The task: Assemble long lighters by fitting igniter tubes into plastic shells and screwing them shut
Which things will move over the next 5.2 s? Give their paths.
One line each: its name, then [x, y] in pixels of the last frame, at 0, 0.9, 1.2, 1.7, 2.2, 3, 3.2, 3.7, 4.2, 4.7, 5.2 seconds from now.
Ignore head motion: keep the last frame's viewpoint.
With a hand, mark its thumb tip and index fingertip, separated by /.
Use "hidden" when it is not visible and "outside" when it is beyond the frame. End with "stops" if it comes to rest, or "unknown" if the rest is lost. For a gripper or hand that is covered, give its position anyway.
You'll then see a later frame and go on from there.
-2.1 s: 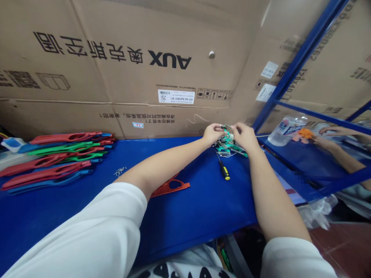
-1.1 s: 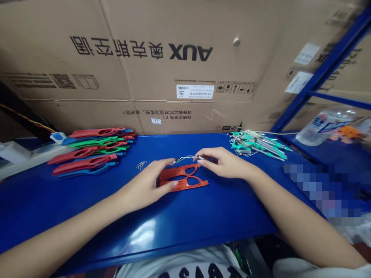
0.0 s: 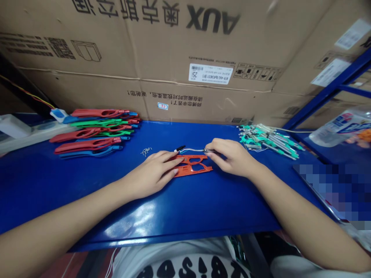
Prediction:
red lighter shell half: [189, 169] [186, 171] [183, 172] stops
red lighter shell half: [188, 158] [189, 159] [185, 159] [183, 159] [180, 155] stops
metal igniter tube with wires and green collar: [205, 151] [203, 152] [203, 157] [206, 161] [204, 155] [205, 161] [204, 161] [201, 161] [198, 156] [196, 167] [204, 169]
left hand: [177, 170]/[185, 161] [173, 178]/[182, 160] [175, 176]/[184, 161] [175, 178]/[179, 174] [170, 177]/[170, 176] [178, 163]/[178, 168] [176, 160]/[176, 161] [178, 161]/[177, 164] [181, 169]/[179, 178] [175, 162]/[178, 163] [177, 166]/[180, 165]
right hand: [208, 154]/[205, 153] [210, 155]/[199, 150] [204, 168]/[197, 157] [203, 169]/[200, 164] [207, 156]/[206, 160] [209, 163]/[207, 161] [208, 164]/[199, 161] [200, 165]/[200, 162] [201, 157]/[196, 158] [205, 172]/[193, 168] [206, 174]/[202, 170]

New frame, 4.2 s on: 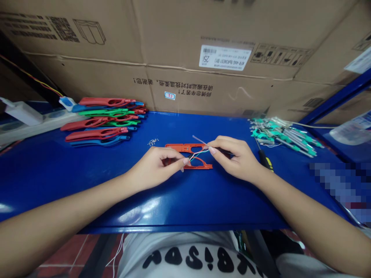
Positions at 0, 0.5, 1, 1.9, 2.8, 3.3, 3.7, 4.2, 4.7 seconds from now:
metal igniter tube with wires and green collar: [208, 149] [205, 161] [213, 163] [211, 166] stops
left hand: [189, 161]/[187, 170] [183, 155]/[186, 155] [185, 159]/[188, 158] [184, 160]/[185, 161] [184, 162]/[188, 162] [184, 163]/[188, 163] [185, 164]/[188, 166] stops
right hand: [211, 150]/[205, 151] [215, 166]/[202, 161] [215, 168]/[211, 164] [213, 167]/[211, 170] [213, 164]/[211, 167] [211, 166]/[213, 167] [209, 163]/[211, 164] [205, 169]/[204, 168] [203, 168]/[207, 166]

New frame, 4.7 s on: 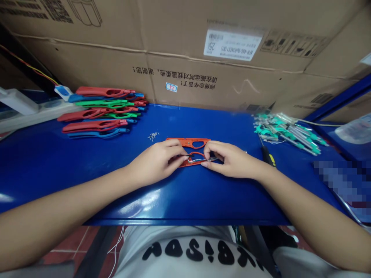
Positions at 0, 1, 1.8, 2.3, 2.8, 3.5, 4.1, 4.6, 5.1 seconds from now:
left hand: [186, 158]/[187, 162] [186, 159]/[188, 160] [186, 159]/[188, 162] [186, 159]/[186, 162] [183, 163]/[186, 162] [182, 156]/[184, 160] [183, 160]/[178, 163] [187, 167]/[194, 162] [191, 169]/[196, 165]
right hand: [205, 163]/[209, 161] [203, 163]/[203, 165] [204, 165]/[203, 164] [204, 164]/[203, 164] [204, 168]/[205, 167] [202, 164]/[202, 165] [200, 164]/[200, 164] [200, 158]/[200, 160] [205, 158]/[204, 162]

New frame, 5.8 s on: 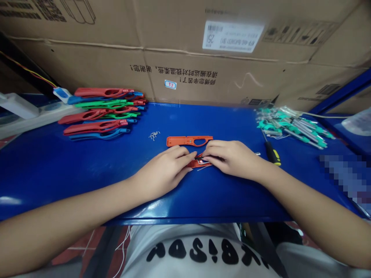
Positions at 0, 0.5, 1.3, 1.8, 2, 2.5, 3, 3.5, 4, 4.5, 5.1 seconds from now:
left hand: [192, 167]/[199, 156] [196, 168]/[203, 163] [188, 166]/[198, 160] [187, 167]/[203, 163] [186, 167]/[203, 164] [188, 166]/[198, 165] [184, 168]/[198, 166] [184, 168]/[200, 165] [187, 166]/[203, 165] stops
right hand: [206, 158]/[203, 159] [209, 159]/[209, 164] [209, 167]/[206, 166] [207, 157]/[205, 152] [206, 162]/[205, 160] [206, 159]/[208, 163] [206, 159]/[207, 163] [206, 160]/[208, 161] [206, 159]/[209, 161] [204, 160]/[205, 163] [203, 162]/[205, 163]

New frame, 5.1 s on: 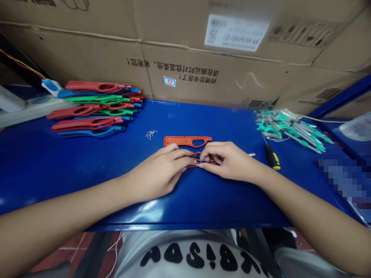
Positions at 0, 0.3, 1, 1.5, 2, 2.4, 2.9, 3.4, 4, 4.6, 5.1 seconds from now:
right hand: [201, 165]/[204, 165] [201, 163]/[204, 165] [205, 164]/[200, 167] [207, 163]/[205, 166] [209, 162]/[204, 167] [209, 162]/[204, 166] [209, 163]/[204, 167] [209, 162]/[204, 166] [209, 164]/[204, 169] stops

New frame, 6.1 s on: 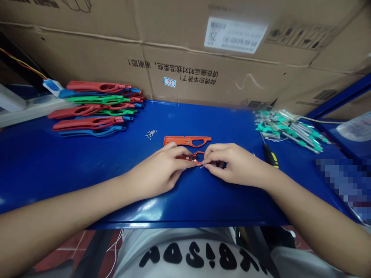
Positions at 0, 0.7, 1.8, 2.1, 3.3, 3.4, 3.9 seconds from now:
metal igniter tube with wires and green collar: [217, 163] [217, 161] [227, 156] [228, 156] [228, 158] stops
right hand: [207, 165]/[204, 170] [208, 164]/[203, 167] [267, 118]/[258, 112] [268, 126]/[259, 122] [242, 128]/[242, 131] [237, 131]/[239, 137] [229, 131]/[231, 133]

